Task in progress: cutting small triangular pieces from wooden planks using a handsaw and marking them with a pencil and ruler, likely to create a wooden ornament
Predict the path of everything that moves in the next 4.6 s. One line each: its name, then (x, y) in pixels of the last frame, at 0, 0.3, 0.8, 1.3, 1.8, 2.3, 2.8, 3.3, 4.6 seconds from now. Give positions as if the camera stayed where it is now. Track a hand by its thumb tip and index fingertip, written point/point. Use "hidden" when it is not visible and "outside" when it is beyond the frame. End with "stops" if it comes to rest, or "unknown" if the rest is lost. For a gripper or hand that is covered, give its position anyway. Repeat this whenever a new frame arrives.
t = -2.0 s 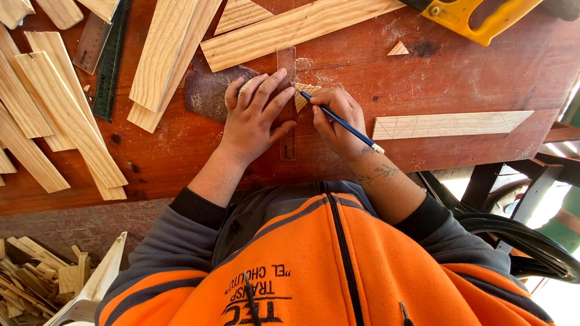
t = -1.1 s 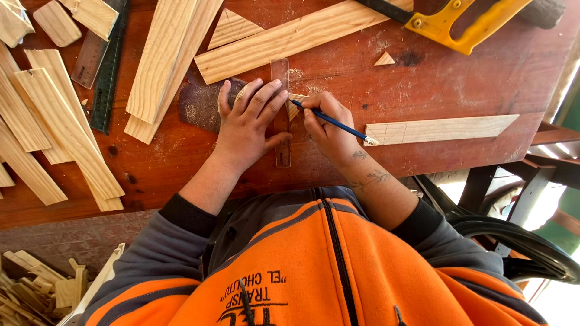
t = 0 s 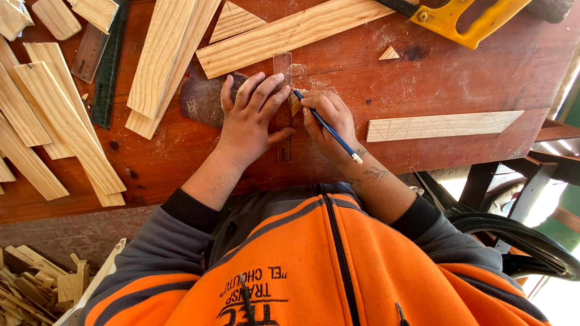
blue pencil: (327, 127) (329, 137) (325, 114) (400, 103) (412, 86) (411, 87) (406, 89) (401, 91) (397, 94)
clear plastic ruler: (284, 108) (284, 107) (282, 102) (265, 82) (252, 105) stops
larger cut wooden triangle: (297, 101) (299, 98) (299, 98) (376, 79) (386, 70) (387, 70) (382, 68) stops
left hand: (290, 131)/(288, 88) (290, 130)/(288, 89) (291, 131)/(286, 89) (275, 107)/(278, 83) (368, 89)/(370, 73) (368, 80)/(368, 78) (364, 77)/(364, 75) stops
right hand: (306, 108)/(302, 104) (305, 117)/(303, 115) (310, 107)/(309, 97) (377, 91)/(394, 86) (398, 74)/(407, 73) (402, 73)/(410, 78) (397, 75)/(406, 81) (392, 78)/(399, 78) (391, 81)/(395, 81)

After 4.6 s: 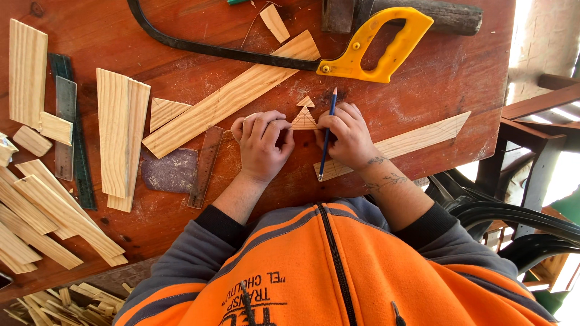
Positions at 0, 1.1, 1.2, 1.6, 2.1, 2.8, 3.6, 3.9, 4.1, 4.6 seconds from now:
blue pencil: (327, 135) (300, 138) stops
larger cut wooden triangle: (304, 120) (262, 146) (266, 151) (267, 168) (288, 156) (335, 139) (269, 125) (260, 123) stops
pencil-marked plank with angled end: (394, 147) (394, 147) (394, 147) (394, 147) (394, 147) (394, 147) (394, 147) (383, 149) (386, 148) (383, 152)
left hand: (289, 127)/(289, 127) (257, 156)/(255, 144) (261, 161)/(259, 149) (264, 171)/(267, 174) (288, 158)/(291, 161) (339, 146)/(341, 144) (278, 146)/(253, 121) (259, 154)/(236, 125) (295, 156)/(298, 147) (340, 163)/(350, 144)
right hand: (319, 124)/(318, 126) (292, 163)/(293, 150) (282, 170)/(283, 157) (268, 187)/(274, 190) (293, 174)/(306, 183) (387, 101)/(382, 88) (371, 165)/(367, 142) (412, 145)/(418, 118) (447, 111)/(453, 102) (388, 77)/(376, 67)

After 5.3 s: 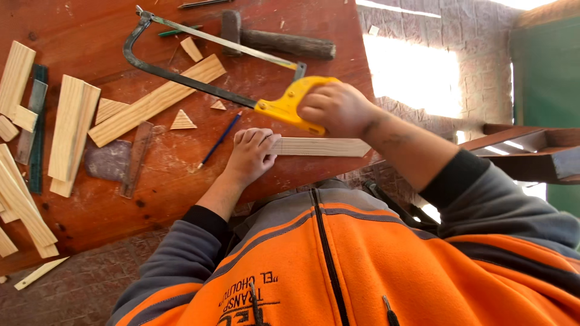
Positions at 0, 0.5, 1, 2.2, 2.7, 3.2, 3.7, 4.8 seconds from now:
pencil-marked plank with angled end: (313, 147) (323, 131) (320, 126) (339, 99) stops
yellow-handled hacksaw: (256, 105) (399, 84) (435, 101) (428, 122) (421, 116) (431, 135) (425, 138) (441, 143)
left hand: (272, 154)/(278, 135) (342, 130)/(337, 114) (345, 124)/(342, 109) (370, 104)/(370, 97) (372, 127)/(370, 103) (371, 128)/(370, 103) (377, 126)/(367, 105) (377, 127)/(367, 104)
right hand: (299, 123)/(307, 116) (415, 128)/(421, 126) (446, 142)/(449, 146) (433, 167)/(432, 170) (414, 161)/(416, 169) (423, 179)/(421, 185) (424, 183)/(423, 184) (440, 190)/(448, 201)

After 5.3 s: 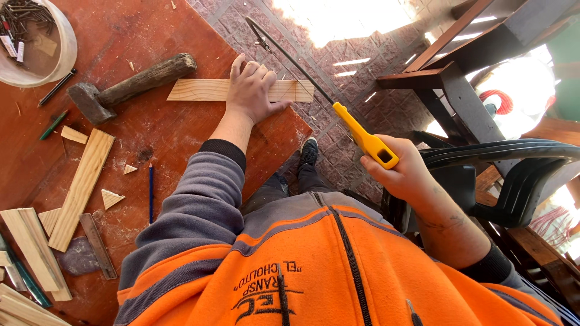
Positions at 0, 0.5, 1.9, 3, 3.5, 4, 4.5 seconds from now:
pencil-marked plank with angled end: (242, 91) (239, 92) (237, 112) (242, 105) stops
yellow-handled hacksaw: (335, 105) (300, 58) (298, 67) (297, 82) (311, 91) stops
left hand: (293, 103)/(271, 83) (292, 105)/(270, 87) (285, 121)/(276, 96) (293, 116)/(277, 96) (293, 116)/(278, 95) (293, 114)/(283, 90) (293, 113)/(286, 88)
right hand: (362, 160)/(368, 163) (322, 113)/(328, 117) (311, 119)/(314, 124) (332, 131)/(339, 114) (350, 138)/(352, 121) (353, 141)/(354, 122) (353, 143)/(355, 124)

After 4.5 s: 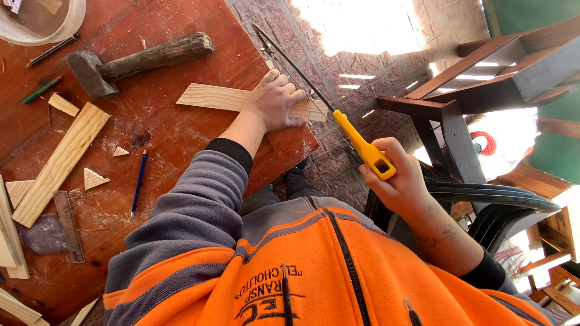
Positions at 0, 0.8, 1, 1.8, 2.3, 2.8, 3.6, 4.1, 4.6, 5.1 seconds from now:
yellow-handled hacksaw: (336, 112) (336, 113) (335, 113) (334, 110) (321, 85) (338, 92) (306, 65) (363, 133) (306, 48) (380, 152)
right hand: (365, 169)/(372, 151) (367, 168)/(372, 149) (365, 168)/(371, 148) (363, 167)/(368, 148) (342, 142)/(343, 132) (351, 153)/(355, 149) (327, 123)/(325, 117) (383, 194)/(383, 192) (322, 114)/(320, 97) (392, 208)/(394, 211)

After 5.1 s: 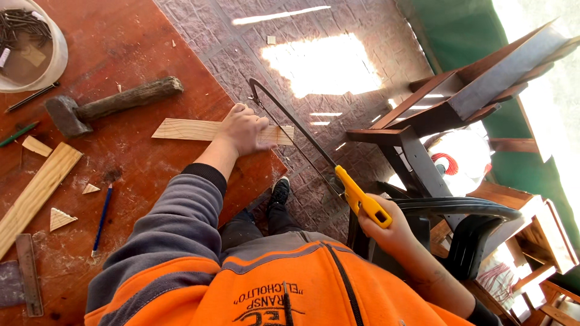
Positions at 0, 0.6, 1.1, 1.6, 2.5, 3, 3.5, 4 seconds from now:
pencil-marked plank with angled end: (224, 132) (222, 135) (224, 133) (224, 132) (225, 134) (225, 135) (214, 141) (208, 132)
yellow-handled hacksaw: (338, 168) (276, 113) (304, 142) (300, 125) (298, 126) (272, 103) (271, 113) (266, 110)
left hand: (272, 148)/(259, 129) (271, 151)/(260, 129) (275, 149)/(259, 130) (274, 148)/(259, 130) (273, 149)/(260, 132) (274, 151)/(259, 132) (265, 158)/(260, 136) (269, 154)/(257, 130)
right hand: (355, 218)/(357, 220) (300, 159)/(297, 153) (330, 189)/(326, 183) (319, 175)/(318, 173) (323, 177)/(318, 170) (296, 152)/(294, 149) (284, 165)/(285, 162) (279, 160)/(282, 159)

